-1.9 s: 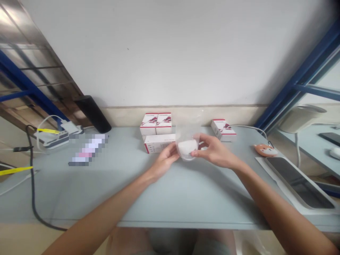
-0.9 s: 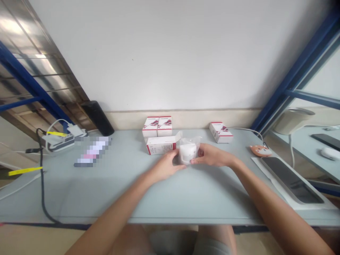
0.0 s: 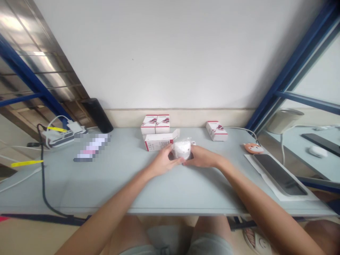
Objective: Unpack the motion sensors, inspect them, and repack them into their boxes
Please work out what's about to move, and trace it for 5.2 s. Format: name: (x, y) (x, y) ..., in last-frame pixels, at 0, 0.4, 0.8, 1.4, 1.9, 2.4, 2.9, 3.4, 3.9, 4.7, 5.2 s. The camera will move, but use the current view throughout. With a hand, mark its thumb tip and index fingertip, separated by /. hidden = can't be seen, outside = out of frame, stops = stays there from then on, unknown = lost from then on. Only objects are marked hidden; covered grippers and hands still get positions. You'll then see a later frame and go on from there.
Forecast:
white motion sensor in clear plastic bag: (182, 150) (171, 138) (173, 138) (176, 138) (176, 142) (177, 148) (178, 141) (178, 144) (168, 151) (166, 150) (175, 141)
left hand: (185, 160)/(183, 148) (171, 141)/(172, 138) (167, 140)/(169, 134) (178, 150)/(162, 126) (174, 149)/(168, 138) (170, 142)/(176, 136) (173, 148)/(176, 141) (173, 143)/(174, 153) (166, 141)/(173, 148) (168, 141)/(170, 147) (163, 143)/(177, 145)
right hand: (185, 164)/(179, 156) (182, 148)/(179, 142) (191, 131)/(191, 129) (189, 137)/(190, 137) (190, 134)/(194, 139) (189, 133)/(194, 143) (189, 135)/(193, 142) (191, 133)/(196, 142) (179, 154)/(182, 158) (171, 155)/(173, 157) (189, 136)/(191, 141)

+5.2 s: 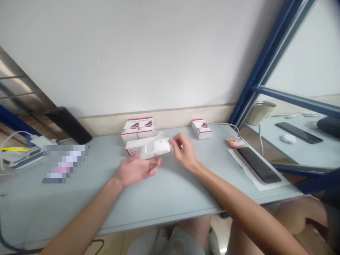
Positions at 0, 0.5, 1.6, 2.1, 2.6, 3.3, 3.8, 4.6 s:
white motion sensor in clear plastic bag: (156, 148) (163, 147) (159, 153) (159, 154) (159, 154) (164, 143) (177, 134) (175, 129)
red and white detector box: (137, 147) (137, 147) (137, 147) (137, 147) (137, 147) (137, 147) (147, 147) (155, 146)
left hand: (142, 153)/(159, 152) (154, 156)/(155, 144) (147, 146)/(160, 153) (147, 145)/(160, 151) (147, 145)/(161, 150) (146, 147)/(157, 156) (152, 145)/(151, 136) (158, 152)/(157, 140)
right hand: (171, 141)/(174, 146) (172, 138)/(176, 144) (170, 149)/(160, 142) (168, 153)/(157, 145) (168, 156)/(158, 146) (171, 146)/(166, 133) (174, 137)/(180, 123) (171, 143)/(178, 124)

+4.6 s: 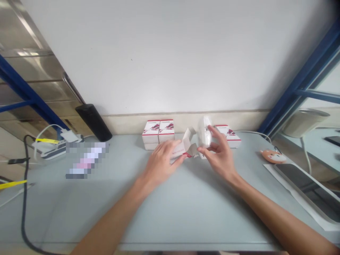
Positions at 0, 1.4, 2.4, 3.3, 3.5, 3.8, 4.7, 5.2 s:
white motion sensor in clear plastic bag: (205, 132) (196, 139) (184, 140) (170, 139) (180, 146) hidden hidden hidden
red and white detector box: (180, 149) (183, 153) (181, 158) (171, 153) (179, 157) (178, 159) (181, 154) (179, 153)
white mounting bracket plate: (202, 156) hidden hidden (211, 147) (201, 133) (197, 137) (185, 149) (183, 146)
left hand: (184, 156)/(182, 143) (189, 159)/(183, 143) (177, 149)/(171, 132) (165, 147)/(160, 132) (174, 154)/(172, 139) (173, 156)/(172, 139) (182, 158)/(173, 149) (180, 157)/(172, 150)
right hand: (199, 148)/(208, 127) (196, 156)/(194, 137) (198, 159)/(189, 146) (205, 147)/(202, 142) (202, 142)/(200, 133) (183, 147)/(175, 148) (203, 132)/(203, 131) (190, 144)/(193, 145)

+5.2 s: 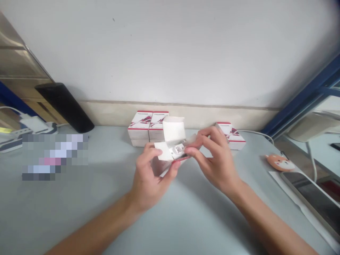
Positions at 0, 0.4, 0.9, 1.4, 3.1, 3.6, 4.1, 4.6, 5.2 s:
red and white detector box: (173, 157) (175, 167) (176, 168) (174, 167) (143, 112) (131, 110) (138, 116) stops
red and white detector box: (232, 136) (232, 136) (232, 136) (232, 136) (232, 136) (232, 136) (232, 136) (231, 131) (223, 132)
left hand: (174, 162)/(162, 155) (168, 158)/(151, 145) (165, 157)/(172, 148) (166, 157)/(169, 145) unknown
right hand: (188, 146)/(191, 148) (188, 150)/(190, 135) (188, 148)/(193, 131) (188, 152)/(185, 156) (126, 134)/(114, 111) (116, 137)/(103, 133) (165, 139)/(151, 130) (216, 136)/(216, 129) (219, 137)/(221, 128)

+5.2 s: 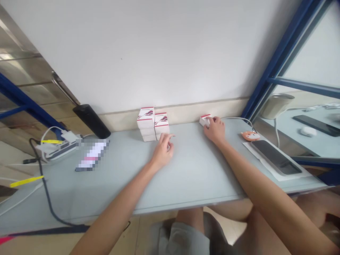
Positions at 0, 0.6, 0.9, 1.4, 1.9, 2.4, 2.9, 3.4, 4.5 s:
red and white detector box: (207, 121) (175, 133) (175, 133) (175, 136) (175, 140) (175, 140) (173, 139) (171, 138) (170, 140)
left hand: (171, 144)/(175, 137) (179, 144)/(166, 129) (177, 143)/(168, 128) (177, 145)/(167, 129) (174, 147)/(175, 135) (170, 144)/(176, 129) (167, 143)/(175, 129) (164, 143)/(173, 128) (162, 143)/(176, 130)
right hand: (206, 126)/(207, 119) (181, 133)/(177, 121) (179, 134)/(179, 120) (193, 121)/(191, 117) (187, 132)/(182, 132) (186, 135)/(184, 138) (181, 139)/(175, 135) (175, 137)/(176, 135) (183, 147)/(177, 145)

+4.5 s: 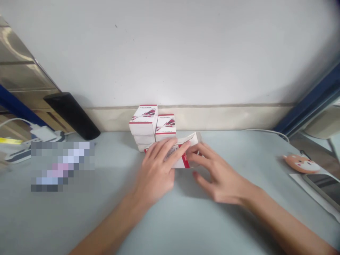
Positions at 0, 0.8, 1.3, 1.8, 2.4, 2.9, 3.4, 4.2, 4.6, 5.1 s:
red and white detector box: (176, 154) (177, 153) (177, 158) (175, 156) (202, 125) (206, 133) stops
white motion sensor: hidden (196, 147) (202, 143) (208, 139) (258, 117) (235, 121) (191, 161) (188, 164) (186, 165) (196, 173)
clear plastic bag: hidden hidden hidden hidden (304, 116) (291, 115) (211, 162) (268, 148) (289, 142) (289, 142)
left hand: (165, 162)/(188, 144) (166, 162)/(188, 145) (174, 164)/(194, 153) (183, 167)/(189, 145) (212, 138)/(229, 129) (221, 135)/(213, 119) (190, 159)/(192, 151) (182, 156)/(194, 156) (180, 160)/(186, 156) (188, 163)/(204, 168)
right hand: (198, 174)/(188, 170) (217, 146)/(215, 144) (198, 157)/(197, 163) (229, 129)/(225, 135) (278, 124)/(282, 122) (254, 124)/(257, 124) (203, 145)/(204, 149) unknown

